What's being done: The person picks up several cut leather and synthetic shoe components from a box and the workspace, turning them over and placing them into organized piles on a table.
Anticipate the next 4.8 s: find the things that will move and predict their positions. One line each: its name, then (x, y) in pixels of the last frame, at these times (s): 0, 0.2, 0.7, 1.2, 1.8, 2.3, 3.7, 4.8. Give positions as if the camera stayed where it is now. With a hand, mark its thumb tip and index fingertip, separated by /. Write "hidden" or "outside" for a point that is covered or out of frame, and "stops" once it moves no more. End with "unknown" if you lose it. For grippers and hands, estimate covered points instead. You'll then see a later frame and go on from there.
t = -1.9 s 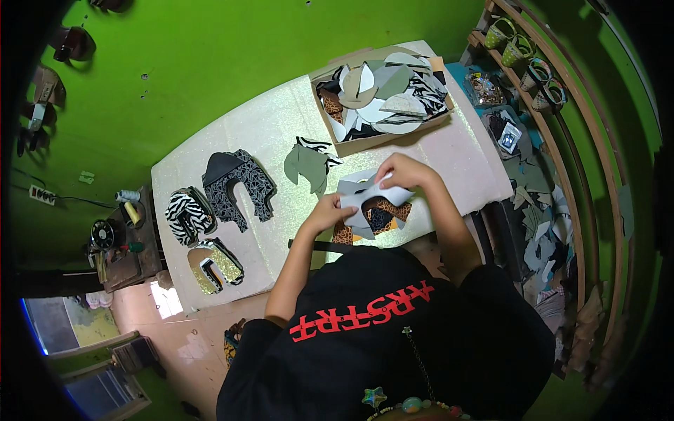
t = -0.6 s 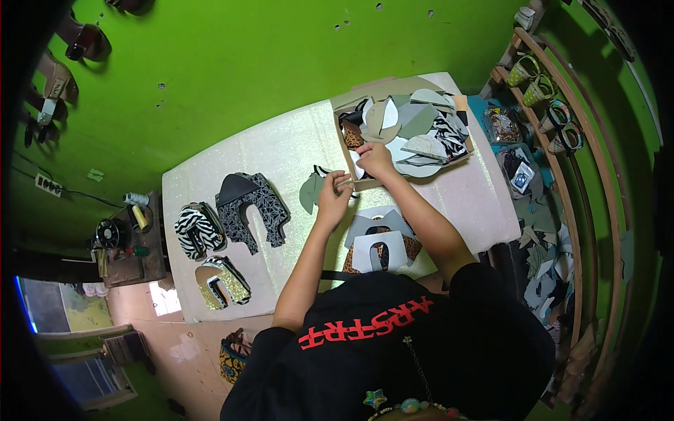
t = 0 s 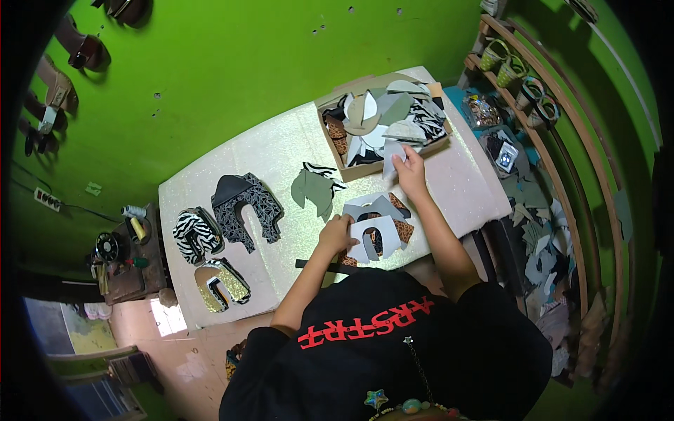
white U-shaped shoe upper: (372, 224) (373, 226) (346, 236) (244, 265) (214, 274) (212, 274) (222, 276) (222, 276)
white half-moon piece: (392, 159) (372, 203) (373, 247) (271, 277) (236, 283) (235, 278) hidden (175, 275)
left hand: (357, 243)/(350, 224) (355, 239)/(349, 225) (337, 231)/(333, 229) (238, 273)/(232, 263) (211, 284)/(208, 281) (209, 284)/(204, 281) (209, 281)/(210, 279) (190, 279)/(188, 271)
right hand: (390, 160)/(390, 148) (383, 198)/(381, 198) (364, 235)/(365, 222) (262, 256)/(266, 250) (230, 264)/(235, 257) (228, 259)/(241, 257) (219, 265)/(221, 263) (194, 281)/(194, 278)

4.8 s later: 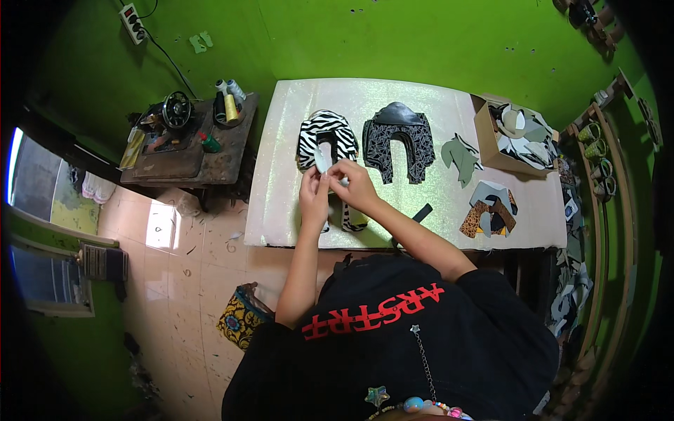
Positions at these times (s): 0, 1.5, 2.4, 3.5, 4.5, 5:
white half-moon piece: (323, 159) (334, 184) (340, 181) stops
olive green curved piece: hidden hidden hidden (519, 115) (486, 152) (456, 162)
left hand: (324, 174)/(319, 167) (317, 184)/(309, 179) (490, 178)/(491, 171) (505, 173)/(504, 151) (479, 152)/(478, 150) (452, 165)/(446, 157)
right hand: (332, 178)/(333, 176) (373, 179)/(376, 177) (523, 158)/(523, 157) (521, 119)/(517, 120) (499, 151)/(498, 150) (502, 126)/(513, 121)

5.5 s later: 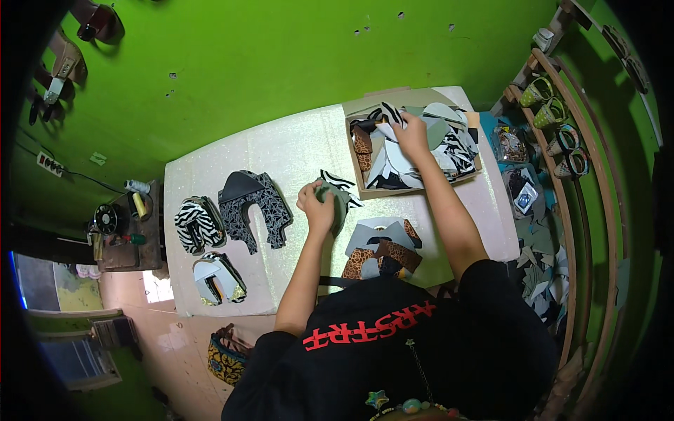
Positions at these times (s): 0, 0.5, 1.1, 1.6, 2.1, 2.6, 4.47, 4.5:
olive green curved piece: (337, 205) (322, 196) stops
zebra-print curved piece: (392, 114) (365, 142) (343, 181) (340, 198) stops
white half-moon piece: (388, 131) (351, 164) (315, 199) (340, 222) (381, 262) (373, 243) (269, 282) (267, 283)
light grey U-shaped shoe upper: hidden hidden (370, 233) (370, 233) (365, 228) (368, 228) (271, 243) (265, 243)
left hand: (331, 192)/(321, 183) (357, 173)/(355, 169) (302, 194)/(308, 201) (329, 214)/(335, 216) (381, 248)/(386, 251) (369, 238)/(364, 235) (256, 269)/(270, 261) (255, 271)/(267, 267)
right hand: (396, 125)/(399, 120) (369, 159)/(370, 158) (351, 189)/(349, 180) (381, 221)/(383, 210) (382, 216)/(383, 211) (387, 218)/(385, 213) (280, 246)/(298, 247) (273, 248)/(291, 249)

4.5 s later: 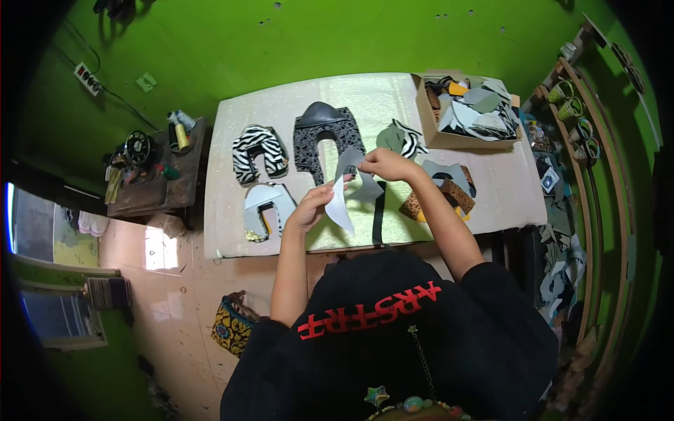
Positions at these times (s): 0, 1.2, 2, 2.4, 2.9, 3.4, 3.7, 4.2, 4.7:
white half-moon piece: (339, 207) (289, 224) (256, 219) (252, 214) (251, 203) (246, 196) (253, 195) (262, 195) (256, 193)
light grey U-shaped shoe upper: (352, 159) (309, 195) (268, 194) (266, 196) (275, 207) stops
left hand: (330, 193)/(340, 191) (279, 206)/(296, 201) (247, 211)/(252, 209) (244, 208)/(248, 210) (241, 203)/(238, 199) (243, 199)/(249, 196) (247, 203)/(248, 195) (257, 207)/(250, 198) (268, 187)/(259, 175)
right hand: (356, 168)/(368, 174) (308, 177)/(296, 188) (281, 197)/(290, 189) (276, 194)/(284, 184) (263, 199)/(263, 196) (253, 199)/(254, 197) (261, 189)/(261, 180) (276, 196)/(283, 192) (324, 177)/(329, 173)

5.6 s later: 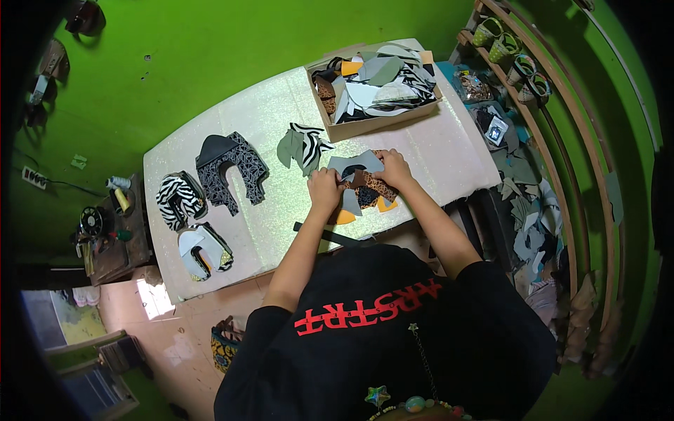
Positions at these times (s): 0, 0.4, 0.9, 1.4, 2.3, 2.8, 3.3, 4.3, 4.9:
light grey U-shaped shoe upper: (356, 162) (353, 162) (370, 150) (412, 144) (433, 163) (426, 171) (434, 168) (409, 153) (368, 167)
brown leopard-print piece: (374, 184) (374, 184) (374, 184) (363, 184) (369, 190) (363, 200) (371, 191) (357, 188) (366, 191)
left hand: (344, 188)/(337, 177) (339, 197)/(336, 189) (335, 194)/(332, 190) (345, 187)/(341, 169) (375, 178)/(379, 173) (379, 186)/(378, 184) (384, 171)/(381, 161) (342, 158)/(336, 156) (339, 183)/(334, 173)
right hand: (377, 175)/(381, 157) (375, 170)/(376, 161) (381, 154)/(380, 148) (413, 147)/(417, 139) (441, 168)/(448, 162) (438, 172)/(445, 168) (445, 172)/(451, 169) (388, 168)/(398, 153) (389, 175)/(393, 167)

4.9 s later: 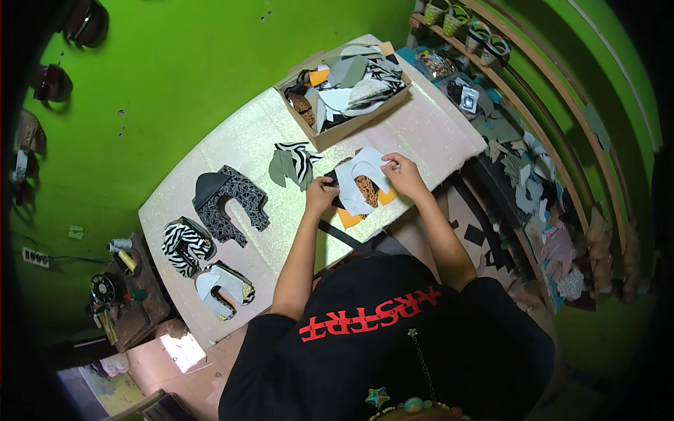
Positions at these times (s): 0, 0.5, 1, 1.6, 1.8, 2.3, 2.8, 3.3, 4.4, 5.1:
zebra-print curved piece: hidden hidden (360, 87) (333, 99) (312, 115) (312, 139) (293, 165) (300, 153) stops
pale speckled half-moon piece: (369, 93) (367, 92) (352, 84) (327, 82) (327, 88) hidden hidden hidden hidden hidden
olive green curved piece: (354, 72) (354, 72) (354, 72) (354, 72) (354, 72) (354, 72) (351, 75) (347, 84) (318, 156) (288, 162)
black half-moon piece: hidden hidden hidden hidden hidden hidden hidden hidden (293, 196) (305, 219)
left hand: (337, 189)/(329, 181) (316, 153)/(308, 149) (346, 109)/(336, 101) (323, 108)/(312, 107) (303, 120)/(297, 121) (280, 152)/(296, 142) (289, 173)/(272, 177) (331, 119)/(322, 105) (284, 203)/(283, 200) (303, 231)/(288, 227)
right hand: (383, 168)/(384, 160) (374, 110)/(378, 85) (362, 87)/(362, 83) (342, 93)/(343, 94) (342, 98)/(343, 93) (332, 132)/(331, 130) (353, 83)/(364, 61) (351, 89)/(356, 66) (324, 157)/(314, 139) (355, 110)/(350, 104)

